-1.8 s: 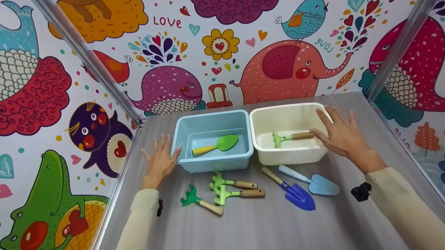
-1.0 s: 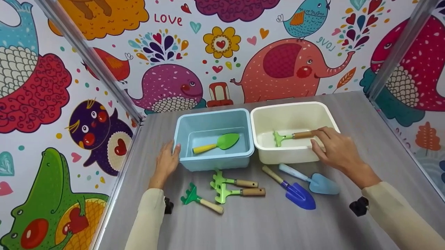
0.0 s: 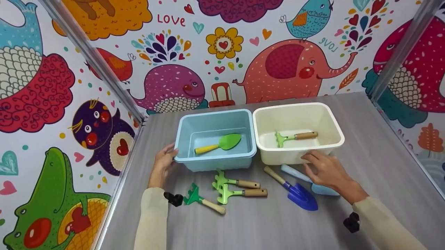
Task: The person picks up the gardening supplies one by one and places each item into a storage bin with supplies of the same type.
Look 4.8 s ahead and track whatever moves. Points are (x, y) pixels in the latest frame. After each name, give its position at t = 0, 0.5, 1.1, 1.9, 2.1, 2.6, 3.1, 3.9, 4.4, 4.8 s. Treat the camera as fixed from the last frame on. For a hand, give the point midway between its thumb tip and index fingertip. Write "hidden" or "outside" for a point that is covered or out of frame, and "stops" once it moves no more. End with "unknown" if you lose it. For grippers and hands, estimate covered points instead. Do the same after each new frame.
light blue trowel: (311, 181) (311, 181) (311, 181) (310, 180) (311, 179) (312, 178) (312, 178) (308, 174) (306, 172) (302, 167)
right hand: (303, 164) (302, 170) (301, 172) (295, 172) (295, 174) (296, 175) (295, 174) (291, 173) (288, 173) (284, 169)

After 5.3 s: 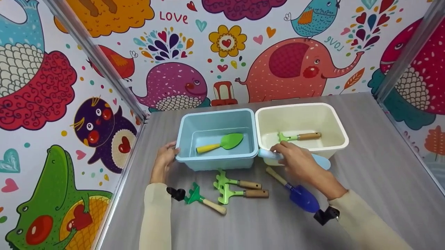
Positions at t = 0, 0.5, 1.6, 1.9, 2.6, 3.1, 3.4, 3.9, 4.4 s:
light blue trowel: (295, 158) (283, 150) (253, 140) (246, 138) (234, 133) (230, 137) (226, 135) (227, 138) (225, 143)
right hand: (276, 160) (263, 153) (235, 144) (229, 143) (218, 135) (215, 136) (212, 134) (211, 137) (211, 143)

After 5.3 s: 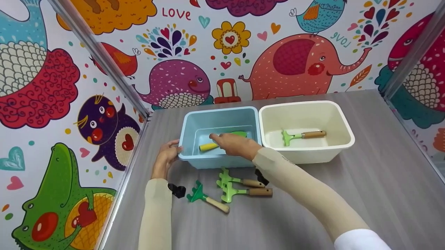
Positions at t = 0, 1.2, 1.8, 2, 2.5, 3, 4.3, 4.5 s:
right hand: (217, 148) (214, 150) (216, 151) (216, 153) (220, 155) (231, 157) (262, 169) (267, 171)

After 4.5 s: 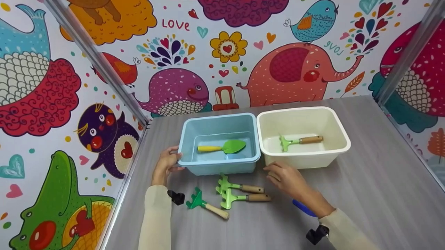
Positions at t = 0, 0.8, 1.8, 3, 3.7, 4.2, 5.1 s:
dark blue trowel with wooden handle: (296, 198) (296, 198) (294, 193) (295, 192) (292, 189) (288, 185) (281, 176)
right hand: (266, 176) (276, 181) (281, 184) (282, 186) (278, 186) (273, 182) (266, 174)

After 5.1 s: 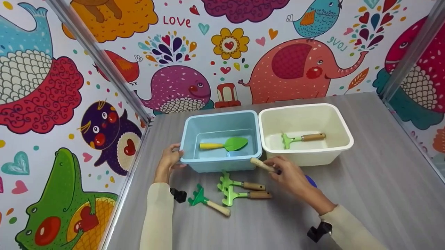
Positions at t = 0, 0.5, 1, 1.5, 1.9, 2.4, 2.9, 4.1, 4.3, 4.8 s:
dark blue trowel with wooden handle: (282, 174) (274, 167) (264, 152) (249, 147) (241, 142) (235, 138) (231, 137) (230, 142) stops
right hand: (267, 172) (258, 166) (250, 153) (235, 146) (228, 142) (222, 138) (216, 138) (214, 141) (214, 139) (214, 145)

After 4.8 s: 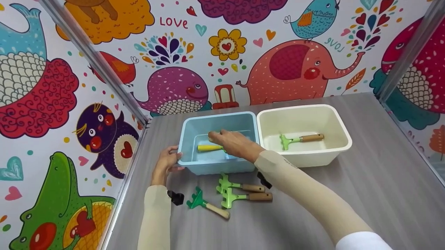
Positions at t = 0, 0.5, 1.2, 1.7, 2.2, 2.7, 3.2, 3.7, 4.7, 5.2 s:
dark blue trowel with wooden handle: (232, 145) (229, 148) (230, 149) (230, 155) stops
left hand: (180, 155) (180, 154) (180, 154) (179, 154) (179, 154) (179, 154) (179, 154) (176, 156) (190, 173) (200, 179)
right hand: (213, 147) (208, 152) (210, 151) (212, 149) (216, 145) (222, 144) (224, 147) (231, 155) (265, 153) (282, 148)

